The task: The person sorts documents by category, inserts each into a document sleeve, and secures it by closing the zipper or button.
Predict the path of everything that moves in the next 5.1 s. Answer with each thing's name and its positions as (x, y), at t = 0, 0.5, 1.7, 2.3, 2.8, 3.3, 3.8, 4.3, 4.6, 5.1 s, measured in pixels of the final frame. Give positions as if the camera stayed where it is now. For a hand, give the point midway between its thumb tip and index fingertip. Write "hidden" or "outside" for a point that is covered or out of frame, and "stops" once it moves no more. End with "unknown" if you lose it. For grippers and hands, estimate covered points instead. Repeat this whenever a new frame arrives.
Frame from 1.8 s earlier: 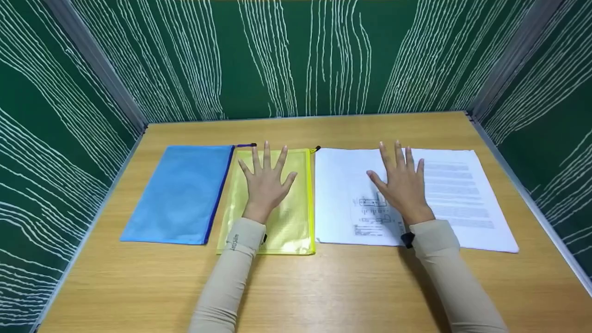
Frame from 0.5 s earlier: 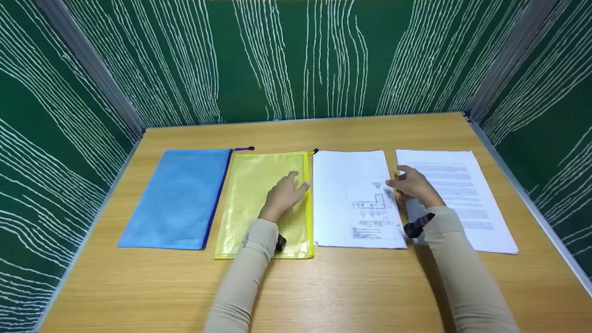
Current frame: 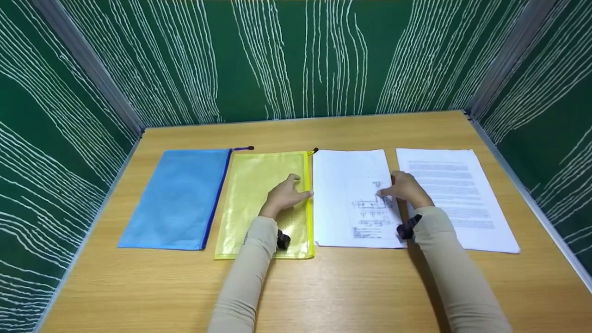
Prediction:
white papers with technical diagram: (355, 198) (355, 199) (354, 202) (355, 195) (358, 190) (358, 183) (352, 194) (347, 197) stops

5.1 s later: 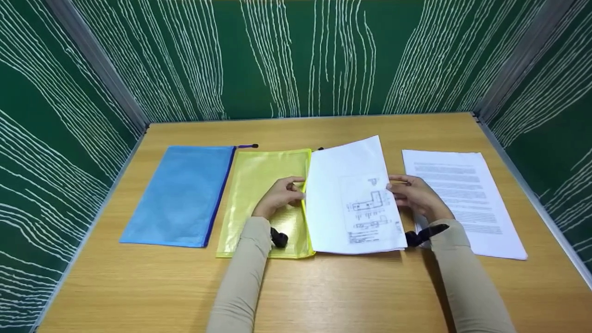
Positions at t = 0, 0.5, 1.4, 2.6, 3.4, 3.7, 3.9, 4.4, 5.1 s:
white papers with technical diagram: (351, 199) (349, 198) (339, 198) (320, 198) (310, 199) (307, 198) (305, 198) (297, 200) (291, 200)
right hand: (398, 180) (396, 178) (387, 179) (366, 184) (355, 184) (352, 184) (351, 185) (343, 187) (337, 185)

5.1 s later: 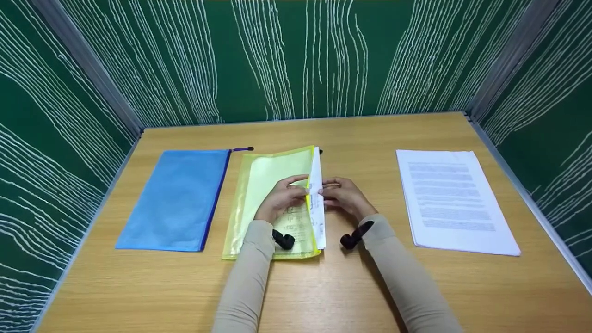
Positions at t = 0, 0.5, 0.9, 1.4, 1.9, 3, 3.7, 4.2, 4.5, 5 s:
left hand: (321, 182) (322, 182) (322, 182) (322, 182) (321, 183) (327, 187) (323, 172) (322, 164) (323, 165) unknown
right hand: (332, 186) (327, 187) (326, 188) (323, 189) (325, 190) (338, 181) (343, 166) (342, 156) (342, 154) (336, 151)

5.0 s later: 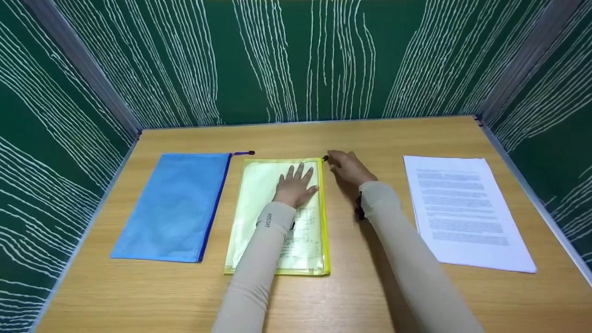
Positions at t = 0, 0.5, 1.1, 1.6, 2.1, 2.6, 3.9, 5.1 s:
right hand: (340, 157) (337, 160) (345, 165) (347, 167) (350, 170) (348, 173) (351, 179) (352, 183)

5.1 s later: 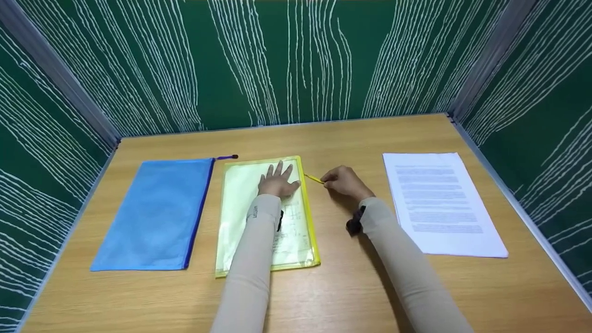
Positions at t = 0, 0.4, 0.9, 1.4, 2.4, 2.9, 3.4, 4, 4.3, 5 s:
right hand: (335, 181) (335, 184) (336, 187) (338, 189) (343, 198) (347, 206) (350, 213) (355, 222) (360, 229) (366, 236)

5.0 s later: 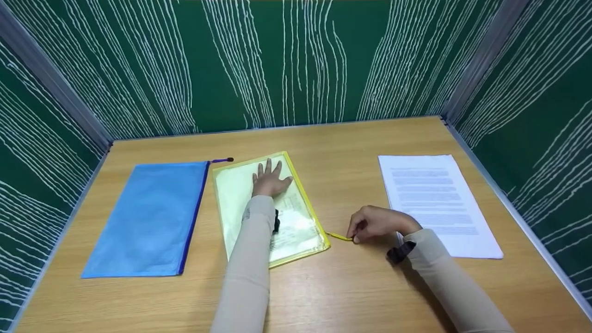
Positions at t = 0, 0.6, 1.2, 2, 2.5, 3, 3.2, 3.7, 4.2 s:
right hand: (362, 239) (367, 244) (366, 244) (366, 245) (360, 240) (354, 228) (348, 216) (335, 197) (319, 197)

